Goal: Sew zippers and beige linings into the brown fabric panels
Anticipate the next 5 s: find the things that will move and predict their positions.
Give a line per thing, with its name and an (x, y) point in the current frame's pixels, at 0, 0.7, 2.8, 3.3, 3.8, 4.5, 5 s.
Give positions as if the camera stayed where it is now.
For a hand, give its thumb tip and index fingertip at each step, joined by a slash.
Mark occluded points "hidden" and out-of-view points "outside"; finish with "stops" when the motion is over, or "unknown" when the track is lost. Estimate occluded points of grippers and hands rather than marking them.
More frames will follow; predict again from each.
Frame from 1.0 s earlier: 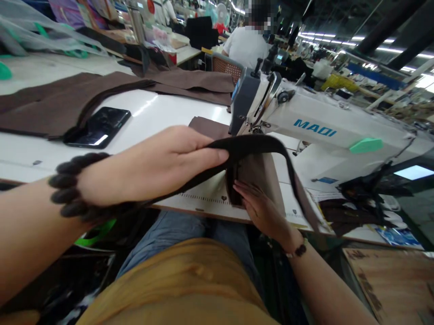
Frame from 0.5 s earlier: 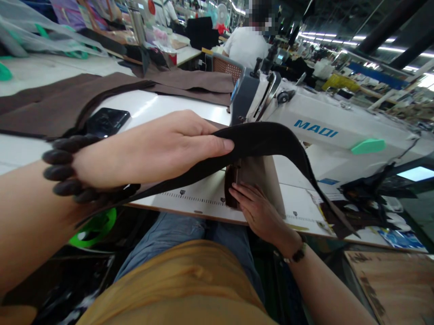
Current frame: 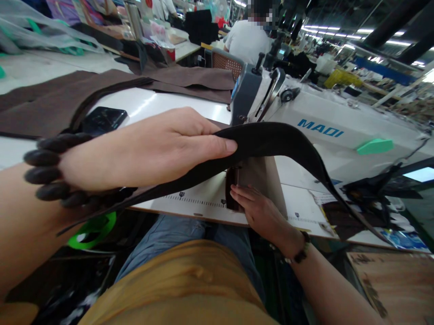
brown fabric panel with zipper and beige lining: (241, 162) (238, 158) (225, 202) (227, 204) (228, 207) (232, 201) (232, 194)
left hand: (234, 143)/(204, 170) (229, 119)/(199, 155) (215, 214)/(229, 201) (222, 215)/(231, 204) (223, 217)/(231, 206) (226, 219)/(233, 206) (225, 207)/(232, 197)

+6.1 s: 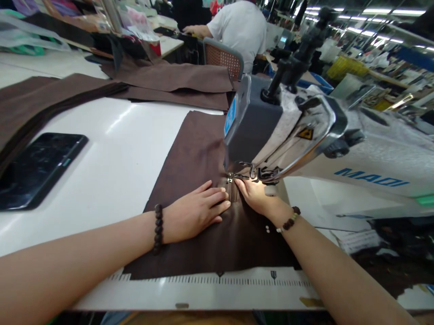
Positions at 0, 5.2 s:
brown fabric panel with zipper and beige lining: (229, 208) (233, 258)
left hand: (223, 217)/(231, 207) (221, 289)/(230, 243)

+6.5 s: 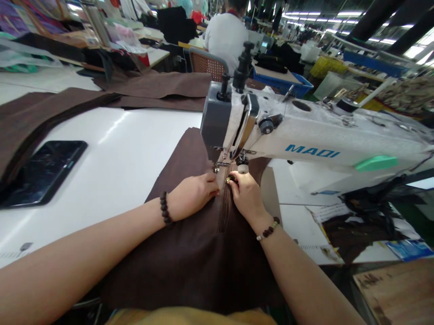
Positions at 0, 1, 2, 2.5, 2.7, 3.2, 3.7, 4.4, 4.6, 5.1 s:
thread snips on a coiled cord: hidden hidden (387, 203) (428, 213) outside (297, 194) (282, 182) (231, 185) stops
left hand: (217, 195)/(218, 195) (220, 186)/(216, 190) unknown
right hand: (232, 181)/(229, 176) (385, 185)/(390, 183) (384, 202)/(385, 198) outside outside (330, 197)/(334, 198) (291, 186)/(284, 185) (235, 189)/(235, 178) stops

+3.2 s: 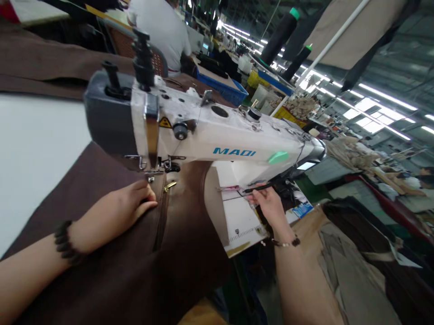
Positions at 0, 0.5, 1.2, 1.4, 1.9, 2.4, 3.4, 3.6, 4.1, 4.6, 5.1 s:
thread snips on a coiled cord: (236, 190) (225, 182) (171, 196) (171, 196) stops
right hand: (257, 189)/(261, 188) (231, 184)/(227, 184) (176, 199)/(175, 186) (176, 200)/(176, 188) (175, 200)/(175, 189) (175, 199)/(174, 189) (176, 199)/(176, 189) (176, 200)/(174, 190) stops

